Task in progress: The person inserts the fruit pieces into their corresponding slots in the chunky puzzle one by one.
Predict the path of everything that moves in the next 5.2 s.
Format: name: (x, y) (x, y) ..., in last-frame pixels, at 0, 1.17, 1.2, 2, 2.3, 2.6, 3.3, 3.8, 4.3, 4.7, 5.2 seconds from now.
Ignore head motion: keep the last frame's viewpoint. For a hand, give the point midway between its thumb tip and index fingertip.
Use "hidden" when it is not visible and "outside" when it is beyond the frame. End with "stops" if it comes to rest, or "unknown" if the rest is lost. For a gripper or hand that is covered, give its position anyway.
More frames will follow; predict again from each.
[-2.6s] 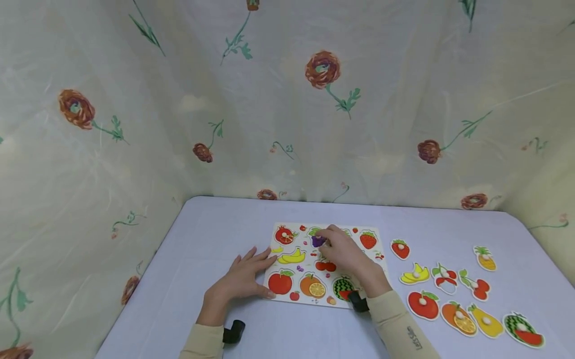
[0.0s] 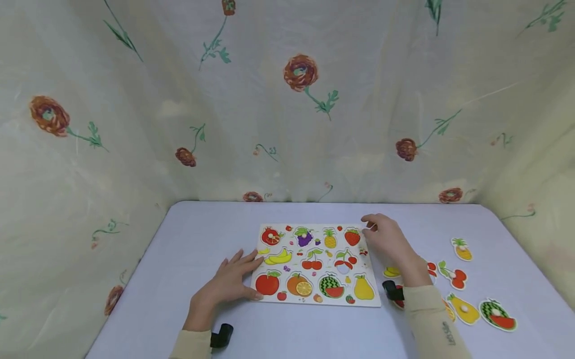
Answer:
pineapple puzzle piece: (462, 249) (462, 249) (462, 249) hidden hidden hidden (458, 247) (457, 246) (455, 243) (448, 242) (437, 241)
right hand: (368, 222) (402, 223) (403, 223) (428, 227) (440, 229) (451, 233) (460, 242) (461, 244) (460, 243) (452, 241) (439, 238)

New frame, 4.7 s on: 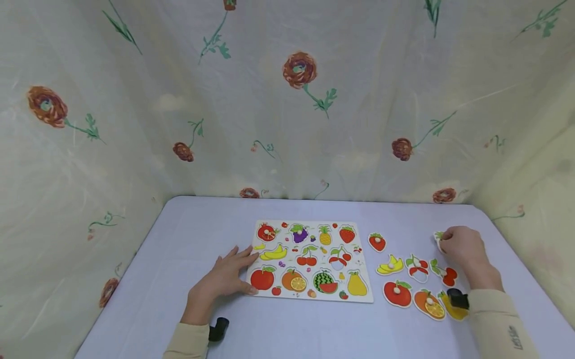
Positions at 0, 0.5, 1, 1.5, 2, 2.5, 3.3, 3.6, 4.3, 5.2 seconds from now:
pineapple puzzle piece: (440, 240) (430, 239) (415, 238) (397, 238) (379, 241) (366, 238) (346, 236) (341, 234) (330, 235) (324, 235)
right hand: (444, 240) (432, 237) (415, 235) (397, 234) (381, 237) (369, 235) (350, 230) (345, 230) (335, 229) (329, 229)

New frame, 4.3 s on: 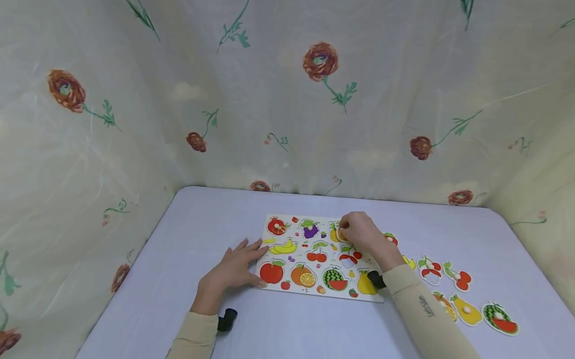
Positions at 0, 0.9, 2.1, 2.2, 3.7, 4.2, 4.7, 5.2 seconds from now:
right hand: (346, 226) (340, 227) (339, 227) (339, 227) (356, 229) (366, 229) (375, 229) (388, 228)

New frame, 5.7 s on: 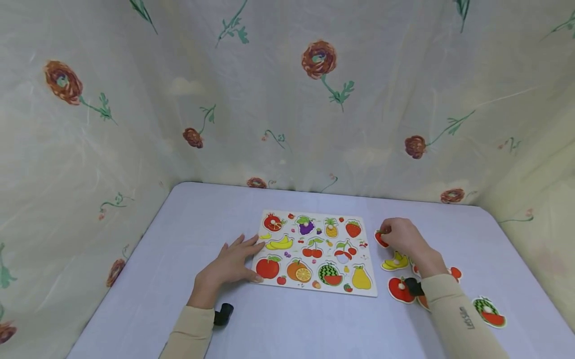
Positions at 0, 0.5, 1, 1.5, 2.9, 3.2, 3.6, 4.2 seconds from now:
strawberry puzzle piece: (382, 238) (381, 238) (380, 237) (375, 234) (352, 230) stops
right hand: (385, 232) (383, 234) (382, 232) (377, 230) (357, 224) stops

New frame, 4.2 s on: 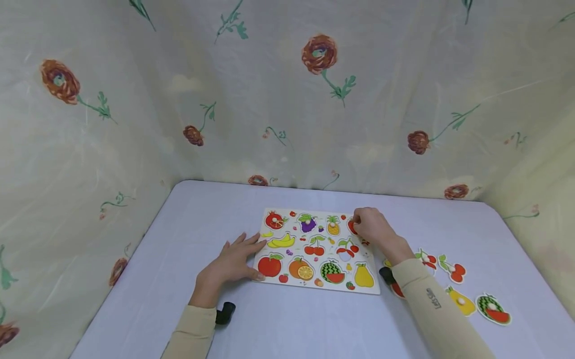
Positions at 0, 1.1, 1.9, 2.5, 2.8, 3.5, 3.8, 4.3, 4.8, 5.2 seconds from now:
right hand: (358, 222) (363, 224) (374, 226) (387, 235) (392, 241) (399, 253) (398, 255) (399, 255) (398, 253) (391, 249)

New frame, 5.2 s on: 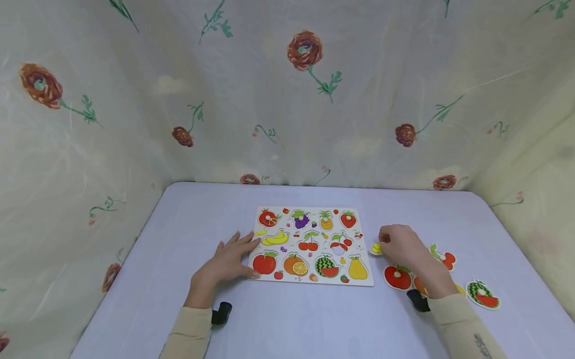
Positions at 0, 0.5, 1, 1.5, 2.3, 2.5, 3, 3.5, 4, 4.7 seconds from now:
banana puzzle piece: (379, 248) (366, 246) (351, 242) (339, 242) (319, 244) (313, 244) (305, 245) (294, 243) (282, 240) (272, 239)
right hand: (383, 241) (371, 238) (359, 234) (348, 235) (329, 238) (323, 238) (315, 239) (304, 236) (296, 233) (286, 232)

